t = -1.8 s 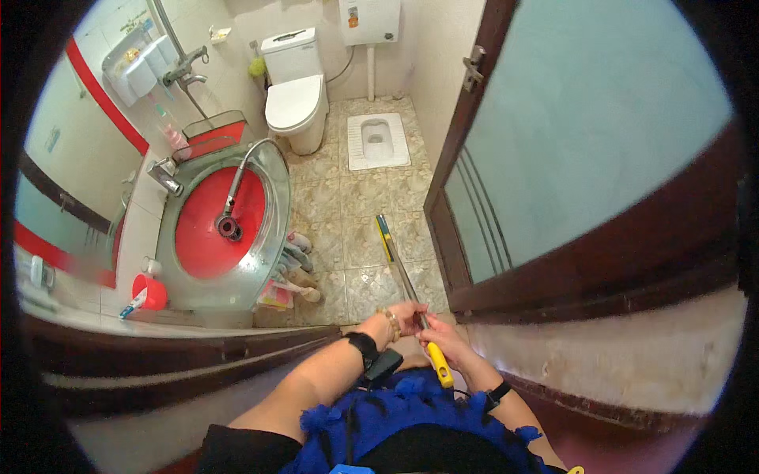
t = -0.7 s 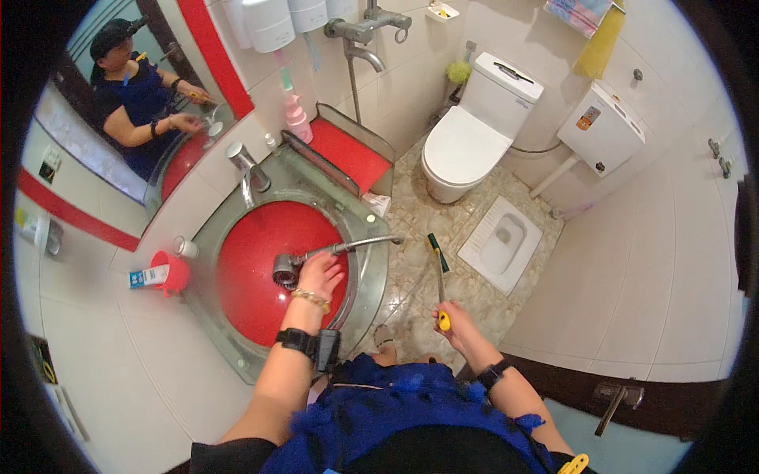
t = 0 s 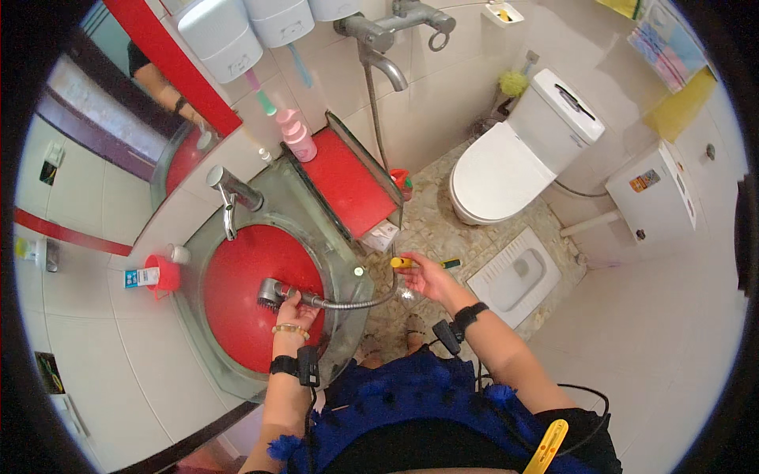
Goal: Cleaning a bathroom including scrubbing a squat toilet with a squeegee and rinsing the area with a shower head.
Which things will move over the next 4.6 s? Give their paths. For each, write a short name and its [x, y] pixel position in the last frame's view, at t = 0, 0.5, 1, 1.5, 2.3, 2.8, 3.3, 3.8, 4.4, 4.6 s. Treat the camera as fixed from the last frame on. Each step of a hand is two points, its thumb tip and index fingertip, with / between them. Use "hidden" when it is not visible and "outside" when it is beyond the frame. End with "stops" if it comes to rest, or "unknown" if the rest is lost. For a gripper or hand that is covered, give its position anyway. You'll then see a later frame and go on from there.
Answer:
long-handled floor brush with yellow grip and green head: [425, 264] [398, 254] [382, 237] stops
grey handheld shower head with hose: [292, 295] [293, 301] [294, 306] [294, 309] [293, 307] [293, 314] [275, 311] [274, 322] [323, 283] [333, 292]
left hand: [295, 291]/[299, 293] [303, 300]/[305, 299] [301, 304]/[305, 303] [300, 304]/[305, 304] [301, 308]/[305, 305] [297, 298]/[298, 301] [280, 299]/[284, 302] [284, 315]/[284, 316] [332, 315]/[332, 294] [315, 324]/[323, 310]
right hand: [415, 252]/[403, 256] [377, 246]/[372, 251] [374, 235]/[365, 238] [376, 254]/[368, 248] [400, 244]/[399, 242] [454, 107]/[452, 106] [436, 30]/[438, 36] [452, 43]/[467, 40] [305, 312]/[316, 291] [313, 320]/[325, 301]

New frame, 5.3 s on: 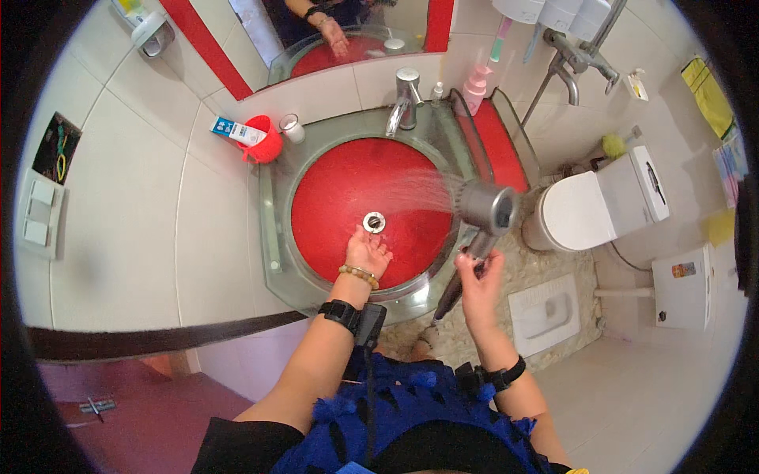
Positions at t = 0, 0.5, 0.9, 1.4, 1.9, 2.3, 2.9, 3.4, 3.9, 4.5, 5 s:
grey handheld shower head with hose: [479, 244] [421, 298] [490, 377] [482, 431] [492, 402] [526, 395] [561, 384] [563, 373] [527, 384] [499, 417] [517, 431]
left hand: [359, 223]/[373, 224] [338, 209]/[353, 213] [404, 238]/[408, 237] [435, 275]/[438, 275] [424, 273]/[427, 274] [443, 267]/[445, 266] [498, 277]/[498, 274] [525, 257]/[523, 257] [527, 272]/[524, 273] [542, 309]/[540, 310] [542, 322]/[541, 322]
right hand: [463, 257]/[478, 252] [407, 312]/[427, 302] [475, 374]/[487, 371] [486, 425]/[488, 427] [496, 395]/[493, 401] [527, 390]/[525, 393] [564, 378]/[560, 381] [566, 367]/[562, 371] [528, 378]/[523, 381] [500, 411]/[497, 414] [522, 424]/[518, 425]

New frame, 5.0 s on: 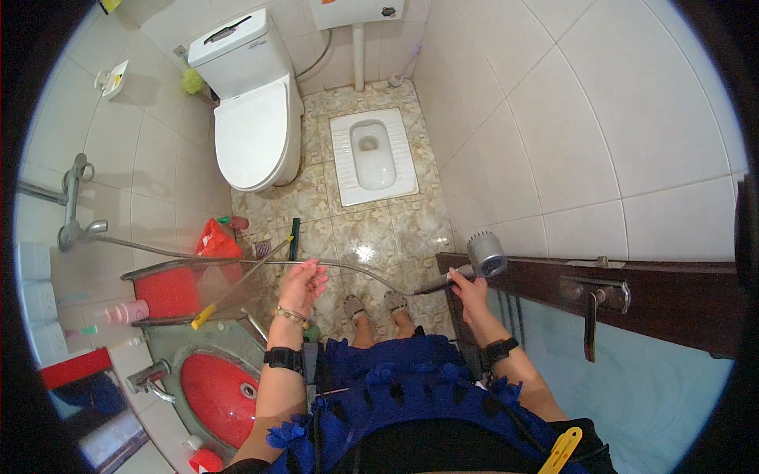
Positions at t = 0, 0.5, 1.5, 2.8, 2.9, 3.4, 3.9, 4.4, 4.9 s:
grey handheld shower head with hose: [464, 274] [444, 234] [378, 309] [386, 345] [386, 346] [444, 343] [454, 389] [452, 391] [436, 392]
left hand: [313, 266]/[316, 262] [305, 272]/[308, 267] [333, 277]/[332, 270] [303, 365]/[308, 358] [289, 377]/[295, 367] [288, 412]/[289, 402] [296, 419]/[296, 407] [282, 426]/[283, 410] [280, 433]/[280, 419]
right hand: [454, 271]/[459, 268] [434, 236]/[441, 228] [372, 317]/[379, 310] [381, 352]/[383, 348] [383, 355]/[386, 349] [434, 347]/[443, 343] [450, 387]/[452, 384] [443, 390]/[449, 390] [429, 394]/[432, 390]

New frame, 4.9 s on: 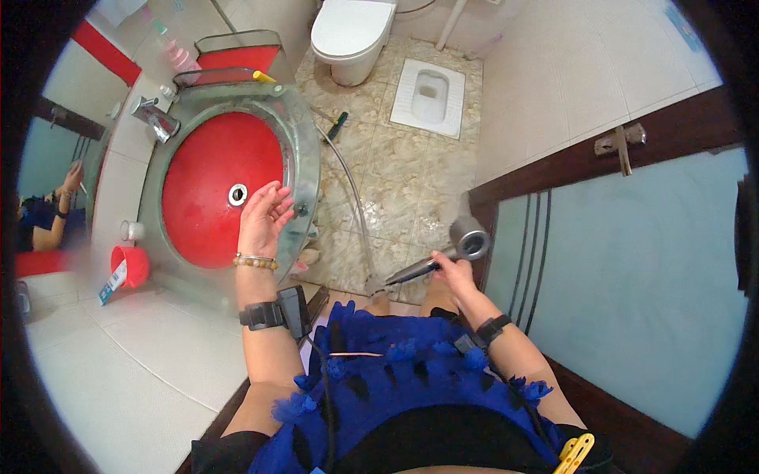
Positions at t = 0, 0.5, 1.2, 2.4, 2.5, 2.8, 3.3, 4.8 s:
grey handheld shower head with hose: [442, 257] [381, 292] [402, 309] [391, 239] [389, 232] [370, 190] [364, 141] [247, 142]
left hand: [271, 189]/[278, 184] [259, 233]/[263, 225] [299, 292]/[297, 282] [329, 260]/[326, 250] [334, 255]/[330, 244] [365, 215]/[354, 197] [372, 144]/[363, 138] [245, 80]/[243, 83]
right hand: [436, 253]/[437, 258] [375, 294]/[379, 295] [409, 309]/[404, 313] [394, 249]/[395, 252] [390, 243]/[392, 246] [368, 190]/[373, 195] [351, 123]/[355, 129] [303, 83]/[308, 94]

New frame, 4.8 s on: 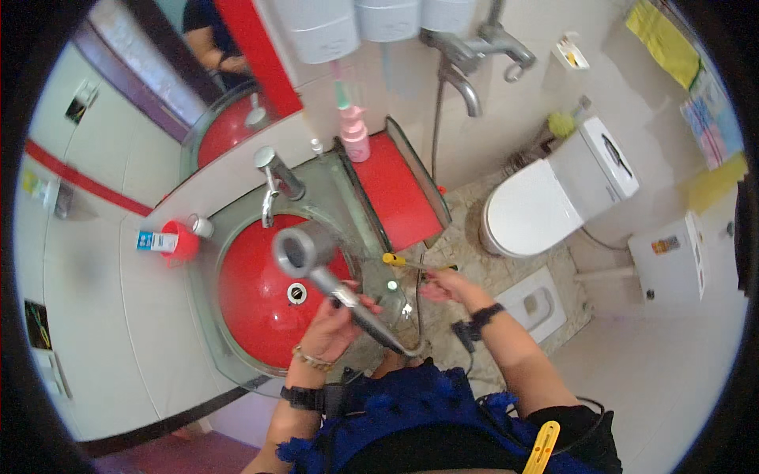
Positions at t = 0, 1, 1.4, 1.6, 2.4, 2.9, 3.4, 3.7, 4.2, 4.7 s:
long-handled floor brush with yellow grip and green head: [420, 267] [480, 328] [482, 355] [475, 367] [495, 342] [487, 344] [479, 353] [480, 350] [459, 356] [454, 357]
grey handheld shower head with hose: [333, 287] [292, 288] [305, 277] [312, 272] stops
left hand: [347, 310]/[356, 285] [292, 273]/[300, 275] [418, 258]/[417, 255] [485, 338]/[482, 336] [495, 351]/[487, 365] [481, 365]/[474, 367] [474, 372]/[464, 372] [471, 370]/[464, 370] [451, 376]/[445, 380] [446, 382]/[437, 378]
right hand: [430, 269]/[425, 278] [487, 346]/[483, 354] [484, 385]/[484, 381] [477, 397]/[475, 391] [484, 385]/[480, 380] [476, 399]/[469, 392] [461, 407]/[461, 401] [465, 401]/[465, 396] [459, 413]/[458, 409] [445, 420]/[452, 412]

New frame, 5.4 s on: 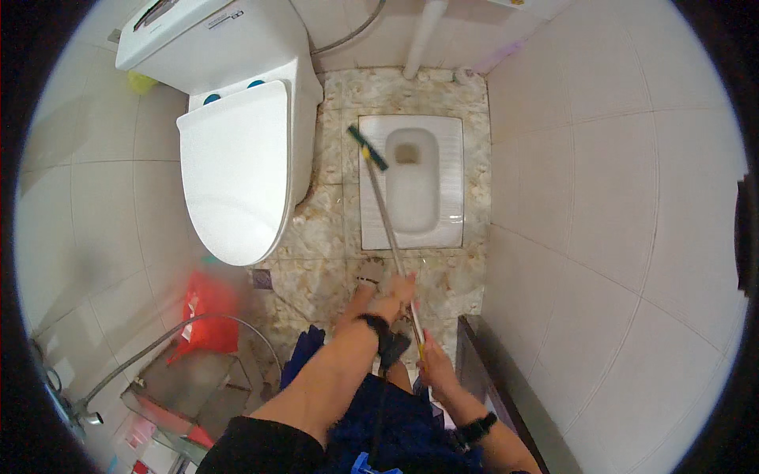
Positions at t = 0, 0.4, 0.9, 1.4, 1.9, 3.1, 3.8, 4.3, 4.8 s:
long-handled floor brush with yellow grip and green head: [393, 243] [401, 263] [394, 262] [366, 223] [372, 203] [360, 226] [387, 247] [373, 242] [395, 319]
left hand: [414, 278]/[407, 287] [416, 298]/[412, 310] [420, 291]/[406, 296] [385, 258]/[364, 243] [390, 237]/[368, 229] [385, 260]/[373, 260] [397, 287]/[389, 285] [390, 291]/[388, 287] [410, 345]/[397, 342]
right hand: [426, 345]/[422, 336] [418, 364]/[419, 351] [428, 376]/[424, 361] [398, 331]/[396, 317] [403, 303]/[399, 295] [402, 323]/[398, 314] [415, 341]/[405, 332] [415, 331]/[406, 325] [443, 403]/[437, 395]

